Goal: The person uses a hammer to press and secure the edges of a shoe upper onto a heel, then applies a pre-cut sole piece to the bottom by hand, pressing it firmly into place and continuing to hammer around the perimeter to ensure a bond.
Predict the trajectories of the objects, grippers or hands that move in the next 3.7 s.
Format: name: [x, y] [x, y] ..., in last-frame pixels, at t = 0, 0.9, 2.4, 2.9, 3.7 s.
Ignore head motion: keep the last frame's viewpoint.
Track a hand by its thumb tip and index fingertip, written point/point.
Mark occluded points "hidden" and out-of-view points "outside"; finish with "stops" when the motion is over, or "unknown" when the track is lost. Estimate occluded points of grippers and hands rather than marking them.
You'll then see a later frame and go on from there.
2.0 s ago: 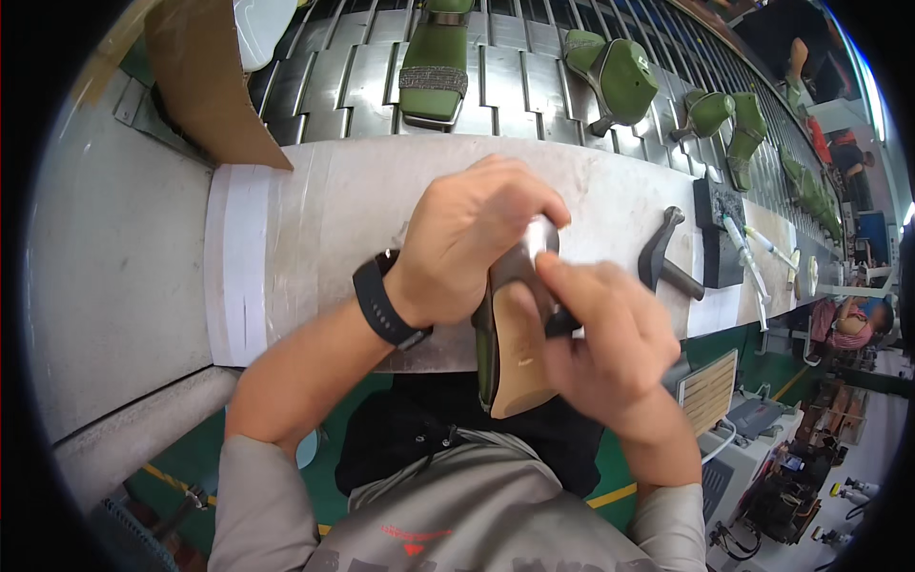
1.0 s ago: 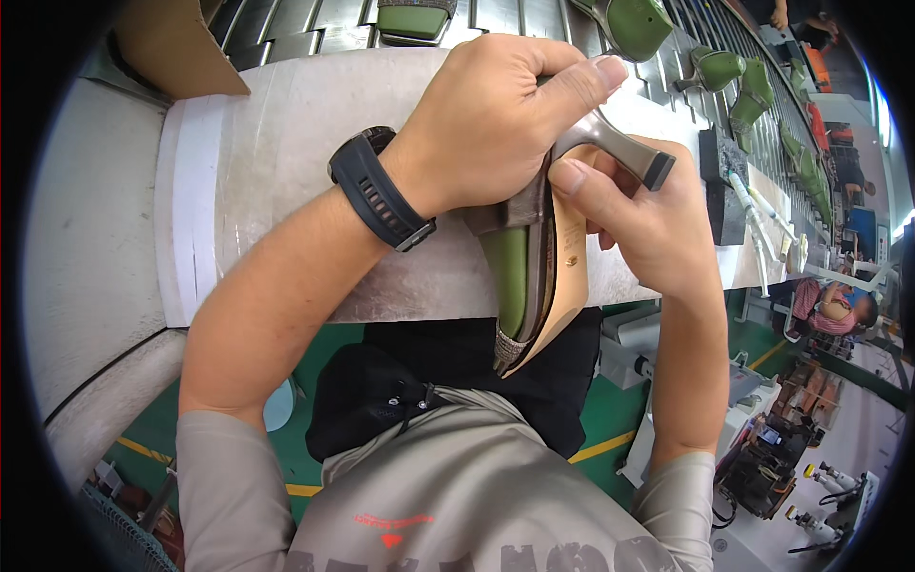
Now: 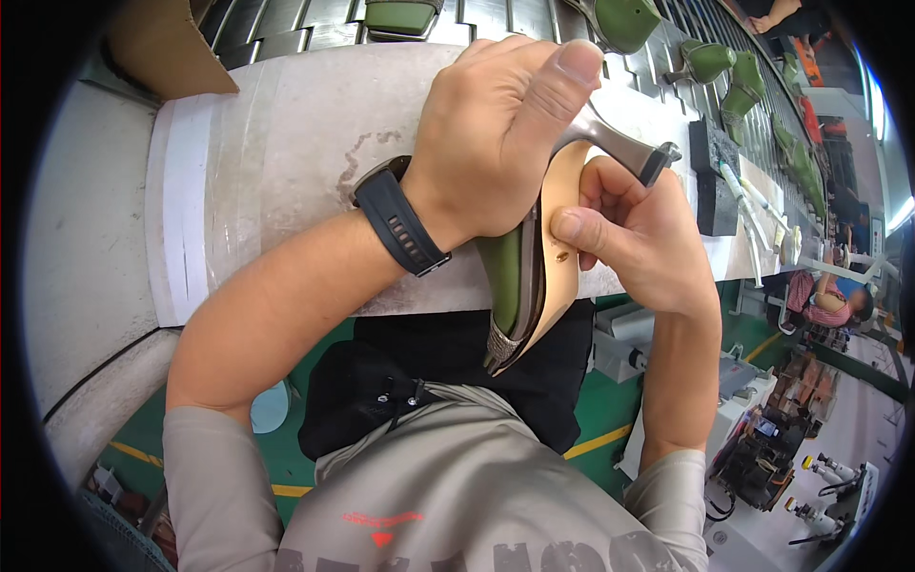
green last with silver heeled sandal and tan sole: [536, 229] [542, 225] [515, 245] [526, 230] [525, 231]
left hand: [575, 53]/[584, 79] [590, 39]/[583, 77] [495, 335]/[507, 237] [491, 286]/[495, 162] [490, 271]/[513, 154]
right hand: [544, 213]/[570, 221] [550, 146]/[559, 141] [527, 295]/[546, 193] [537, 279]/[570, 266] [521, 266]/[543, 232]

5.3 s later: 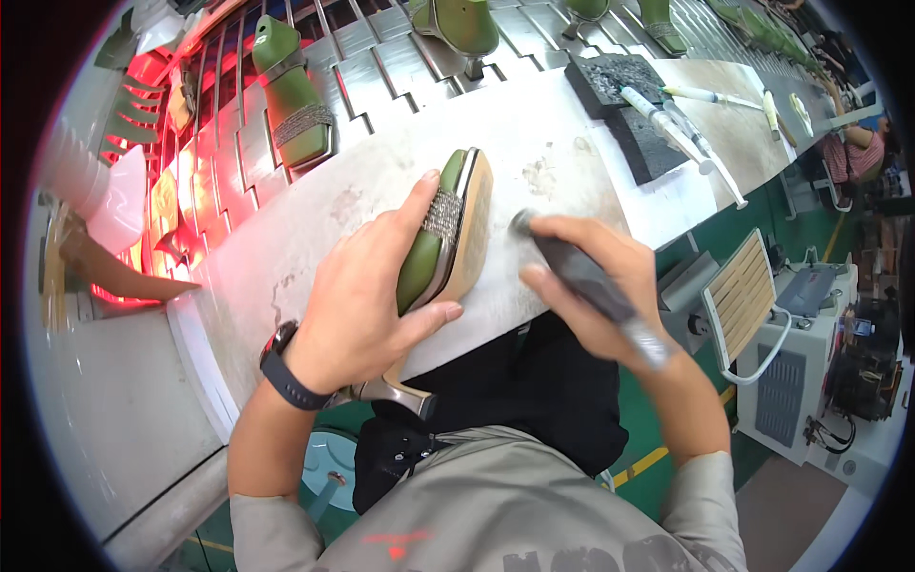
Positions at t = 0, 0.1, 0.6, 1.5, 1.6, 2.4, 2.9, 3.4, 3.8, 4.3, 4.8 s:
green last with silver heeled sandal and tan sole: [422, 272] [427, 265] [435, 260] [404, 284] [402, 282] [404, 284] [409, 278] [433, 263] [323, 243] [358, 331] [348, 331]
black cobbler's hammer: [583, 279] [598, 278] [571, 195] [512, 369] [503, 368] [463, 394] [485, 377] [568, 143] [594, 192] [698, 541] [542, 440]
left hand: [444, 304]/[430, 168] [444, 308]/[432, 169] [441, 320]/[438, 174] [413, 301]/[395, 204] [403, 298]/[388, 215] [412, 290]/[396, 225] [403, 267]/[401, 219] [470, 272]/[439, 191] [421, 308]/[351, 44] [496, 347]/[512, 180] [424, 373]/[364, 352]
right hand: [556, 261]/[547, 215] [547, 288]/[555, 230] [509, 211]/[506, 174] [453, 345]/[454, 308] [460, 338]/[460, 303] [422, 400]/[405, 358] [445, 349]/[437, 309] [504, 131]/[507, 126] [549, 168]/[540, 158] outside/[624, 421] [488, 441]/[479, 406]

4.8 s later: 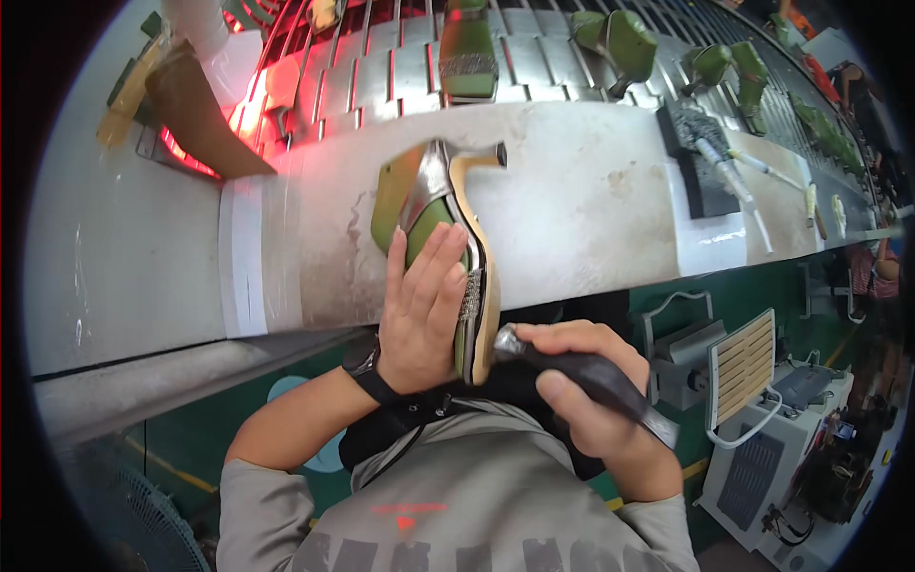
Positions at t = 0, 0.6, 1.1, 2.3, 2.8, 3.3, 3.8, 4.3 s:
green last with silver heeled sandal and tan sole: [440, 243] [429, 250] [441, 252] [456, 263] [477, 278] [454, 254] [446, 248] [438, 244]
black cobbler's hammer: [589, 379] [579, 299] [568, 330] [564, 201] [517, 136] [538, 154] [605, 294] [557, 338]
left hand: [486, 308]/[462, 257] [493, 325]/[452, 273] [468, 313]/[467, 285] [483, 332]/[483, 304] [499, 358]/[500, 327] [479, 318]/[476, 290] [488, 324]/[453, 283] [479, 313]/[452, 273]
right hand: [537, 375]/[542, 336] [562, 303]/[551, 269] [522, 343]/[516, 308] [531, 228]/[519, 209] [489, 155]/[482, 146] [484, 177]/[487, 188] [614, 317]/[618, 261] [571, 306]/[561, 283]

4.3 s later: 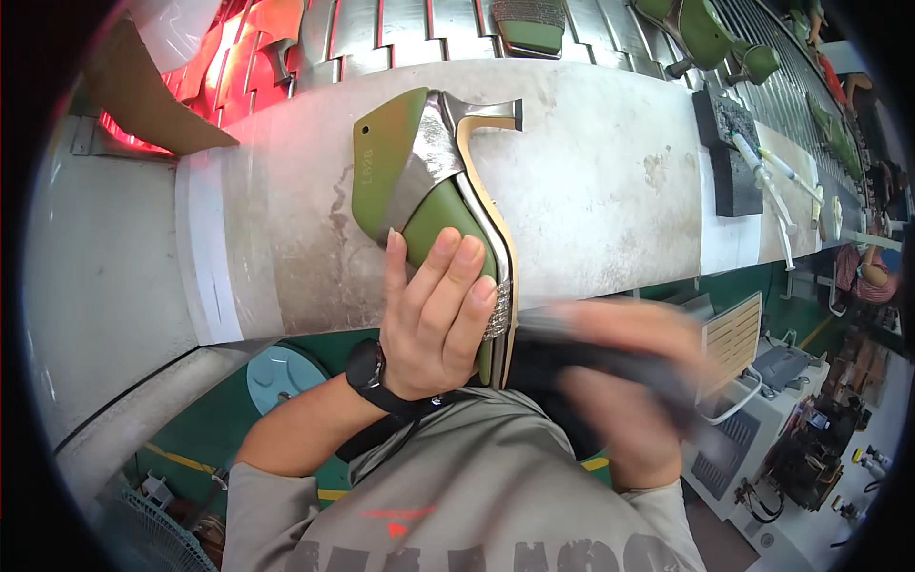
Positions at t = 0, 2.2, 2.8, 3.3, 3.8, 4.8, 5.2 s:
green last with silver heeled sandal and tan sole: [443, 214] outside stops
black cobbler's hammer: [615, 365] [663, 173] stops
tan sole piece with silver heel: [279, 31] [301, 20] [534, 17] [539, 19] [496, 28] [546, 103] [524, 112]
green last with silver and rhinestone straps: hidden outside outside outside outside [387, 260] [432, 259]
left hand: [502, 308]/[482, 272] [326, 51]/[297, 35] outside outside outside [390, 342]/[390, 348] [480, 363]/[490, 361]
right hand: [637, 333]/[620, 296] [665, 78]/[666, 75] [545, 43]/[532, 49] [505, 87]/[506, 72] [479, 60]/[481, 45] [567, 177]/[572, 157] [560, 143]/[563, 192]

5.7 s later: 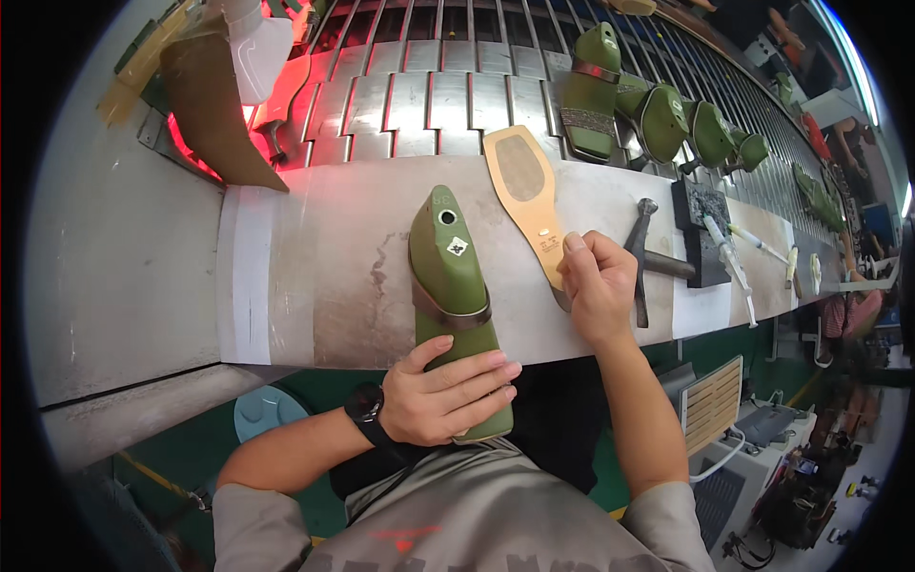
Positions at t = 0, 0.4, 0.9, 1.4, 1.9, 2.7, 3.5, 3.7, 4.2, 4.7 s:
tan sole piece with silver heel: [533, 207] [547, 221] [549, 363] [610, 384] [566, 414] [536, 423] [597, 401] [619, 352] [651, 308] [570, 429]
green last with silver and rhinestone straps: [455, 307] [467, 325] [471, 289] [492, 270] [549, 380] [526, 444] [582, 390] [551, 347] [575, 335] [564, 461]
left hand: [481, 396]/[506, 385] [488, 410]/[516, 388] [460, 187]/[492, 111] [460, 132]/[541, 80] [576, 321]/[621, 218] [545, 522]/[612, 306] [612, 329]/[668, 264] [565, 143]/[672, 190] [659, 182]/[681, 165] [538, 472]/[586, 329]
right hand: [566, 235]/[565, 266] [582, 295]/[591, 283] [556, 395]/[545, 370] [600, 392]/[571, 371] [547, 447]/[510, 404] [518, 434]/[489, 431] [590, 420]/[548, 370] [628, 346]/[574, 301] [661, 303]/[610, 273] [570, 439]/[553, 424]

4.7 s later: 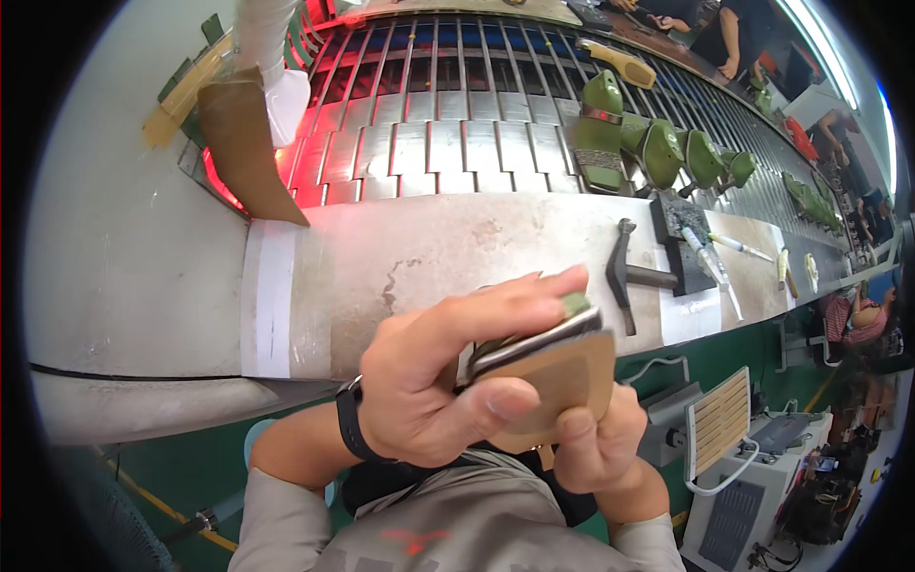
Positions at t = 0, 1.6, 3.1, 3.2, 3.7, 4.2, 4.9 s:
tan sole piece with silver heel: [550, 393] [488, 335] [487, 354] [479, 347] [470, 342] [469, 341] [523, 326]
green last with silver and rhinestone straps: [515, 343] [485, 282] [461, 323] [455, 315] [446, 315] [446, 318] [484, 323]
left hand: [515, 402]/[547, 297] [441, 341]/[438, 297] [498, 259]/[508, 244] [451, 201]/[509, 251] [466, 210]/[505, 253] [470, 223]/[502, 258] [515, 191]/[527, 215]
right hand: [556, 411]/[544, 409] [508, 340]/[515, 321] [503, 325]/[500, 278] [508, 334]/[496, 292] [496, 324]/[487, 282] [495, 320]/[482, 279] [523, 250]/[548, 256]

